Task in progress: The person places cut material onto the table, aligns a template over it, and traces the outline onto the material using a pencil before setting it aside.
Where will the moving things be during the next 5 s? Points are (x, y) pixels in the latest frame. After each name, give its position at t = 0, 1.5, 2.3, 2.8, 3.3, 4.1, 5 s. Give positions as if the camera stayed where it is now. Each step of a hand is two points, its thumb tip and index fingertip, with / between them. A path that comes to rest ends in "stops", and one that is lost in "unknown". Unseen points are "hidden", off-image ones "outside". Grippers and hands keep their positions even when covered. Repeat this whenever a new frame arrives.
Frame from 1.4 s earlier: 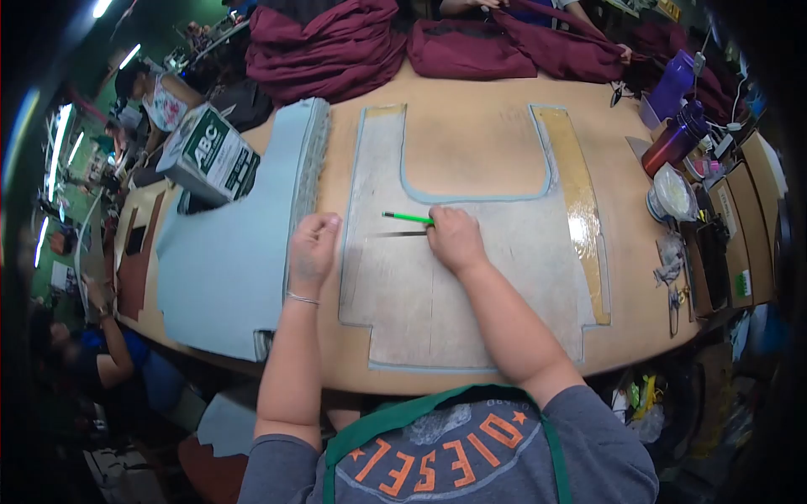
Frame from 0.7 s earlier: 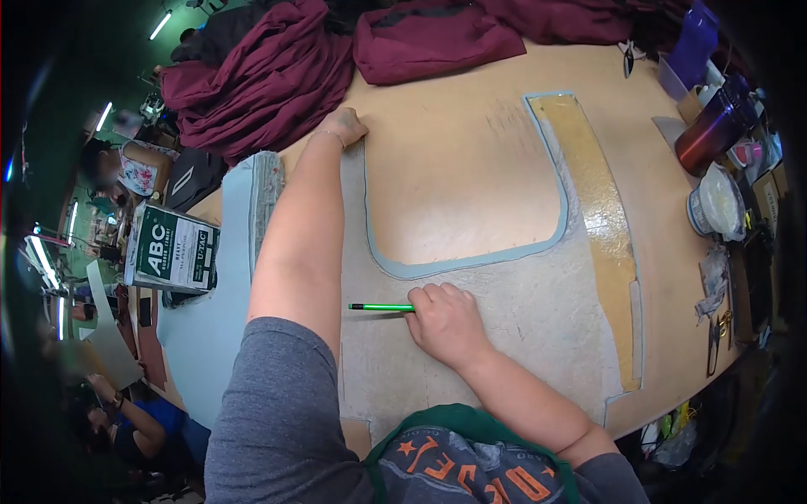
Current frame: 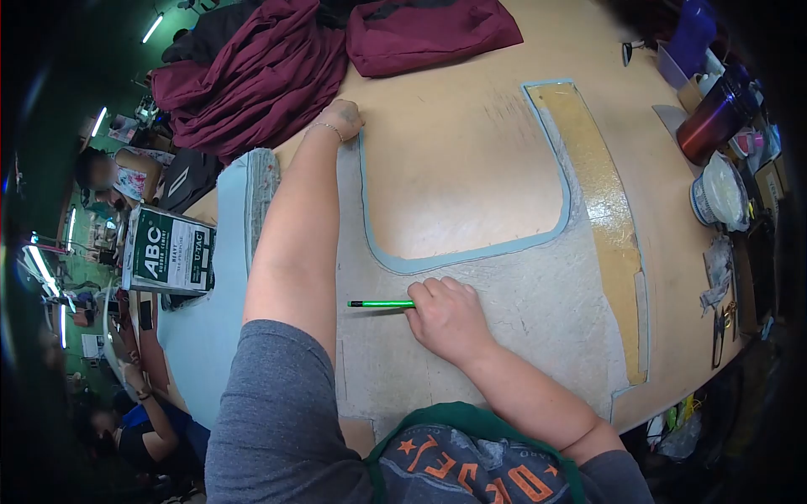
green pencil: (383, 304) (300, 367) (296, 319) (296, 147) (276, 282) (298, 291) (550, 258)
left hand: (361, 123)/(352, 120) (389, 337)/(356, 299) (407, 326)/(386, 291) (400, 338)/(365, 298) (396, 339)/(374, 303) (400, 333)/(368, 298) (413, 334)/(375, 294)
right hand: (414, 310)/(422, 303) (303, 384)/(311, 376) (303, 345)/(311, 336) (295, 167)/(301, 160) (277, 299)/(283, 289) (303, 313)/(307, 304) (515, 244)/(523, 254)

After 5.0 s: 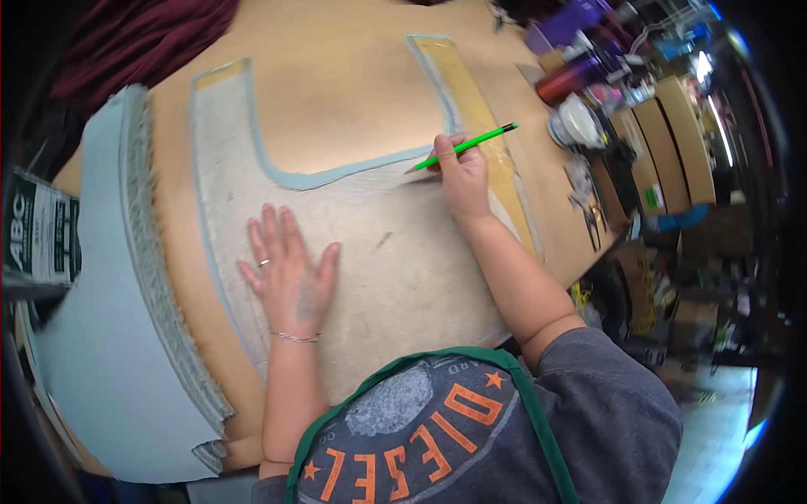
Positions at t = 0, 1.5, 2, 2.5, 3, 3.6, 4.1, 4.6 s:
green pencil: (462, 146) (246, 22) (231, 30) (265, 19) (269, 38) (265, 63) (422, 133) (452, 46)
left hand: (331, 248)/(282, 212) (249, 89)/(236, 79) (253, 89)/(236, 78) (237, 102)/(234, 83) (234, 101)/(229, 83) stops
right hand: (431, 136)/(433, 149) (223, 38)/(230, 40) (214, 48)/(223, 44) (241, 37)/(252, 36) (247, 47)/(259, 45) (243, 78)/(255, 73) (388, 152)/(398, 145) (436, 62)/(444, 59)

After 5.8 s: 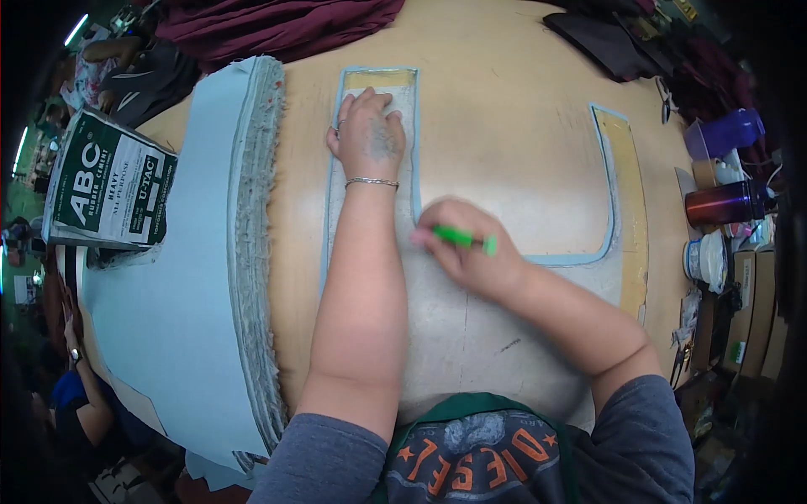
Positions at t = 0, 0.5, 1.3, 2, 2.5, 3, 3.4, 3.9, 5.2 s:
green pencil: (455, 237) (653, 230) (635, 103) (641, 107) (658, 127) (665, 145) (667, 138) (672, 274) (663, 236)
left hand: (395, 118)/(390, 101) (391, 115)/(384, 100) (506, 128)/(502, 104) (619, 164)/(611, 127) (623, 179)/(612, 128) (622, 180)/(611, 127) unknown
right hand: (423, 231)/(435, 221) (625, 237)/(632, 237) (621, 90)/(618, 95) (632, 100)/(634, 98) (650, 116)/(649, 121) (650, 141)/(653, 143) (651, 134)/(653, 136) (663, 257)/(661, 258) (661, 256)/(660, 251)

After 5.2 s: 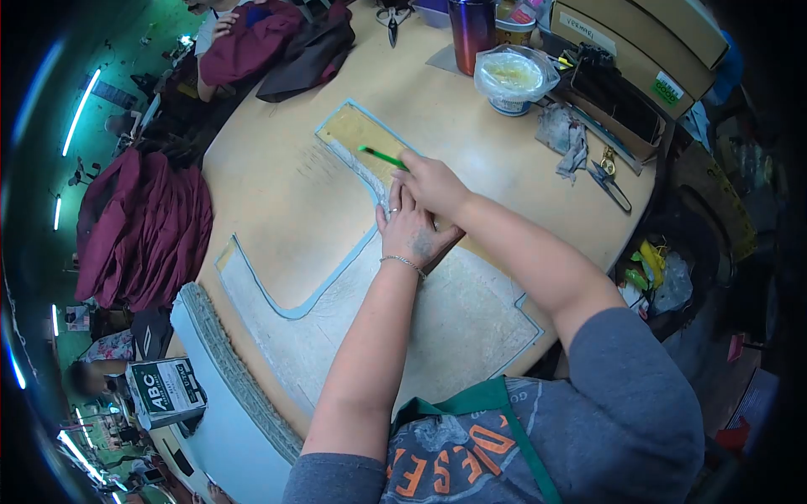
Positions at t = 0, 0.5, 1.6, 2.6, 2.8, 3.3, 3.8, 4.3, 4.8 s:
green pencil: (388, 159) (476, 152) (526, 197) (522, 212) (441, 152) (609, 319) (569, 219) (515, 237) (500, 285)
U-shaped cardboard template: (372, 321) (372, 321) (372, 321) (372, 321) (372, 321) (372, 321) (376, 310) (381, 329) (380, 345)
right hand: (403, 170)/(409, 163) (458, 157)/(457, 161) (500, 204)/(502, 204) (498, 220)/(503, 217) (432, 163)/(438, 159) (579, 316)/(584, 311) (562, 241)/(559, 247) (520, 261)/(525, 257) (509, 304)/(516, 278)

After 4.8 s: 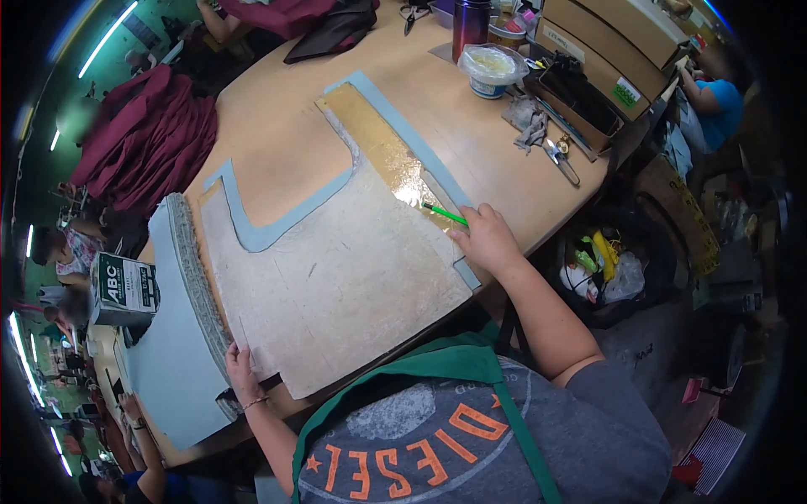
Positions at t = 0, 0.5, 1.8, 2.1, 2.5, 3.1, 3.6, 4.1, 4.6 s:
green pencil: (449, 215) (502, 153) (499, 141) (432, 153) (435, 150) (436, 156) (432, 164) stops
U-shaped cardboard template: (334, 268) (370, 232) (407, 197) (393, 204) (401, 205) (403, 218) (391, 239) (380, 252) (378, 253)
light blue cut fabric piece: (306, 208) (256, 289) (187, 439) (201, 461) (245, 489) outside stops
light blue cut fabric piece: (170, 359) (170, 359) (170, 359) (170, 359) (170, 359) (170, 359) (169, 382) (166, 363) (165, 363)
left hand: (242, 347)/(236, 340) (266, 320)/(235, 316) (155, 464)/(147, 442) (189, 503)/(179, 483) outside (203, 462)/(198, 464) (203, 358)/(202, 363) (203, 352)/(200, 355) (195, 355)/(196, 364)
right hand: (455, 233)/(465, 213) (503, 171)/(513, 165) (494, 153)/(506, 142) (429, 170)/(445, 160) (433, 167)/(450, 156) (436, 170)/(450, 162) (433, 177)/(444, 172) stops

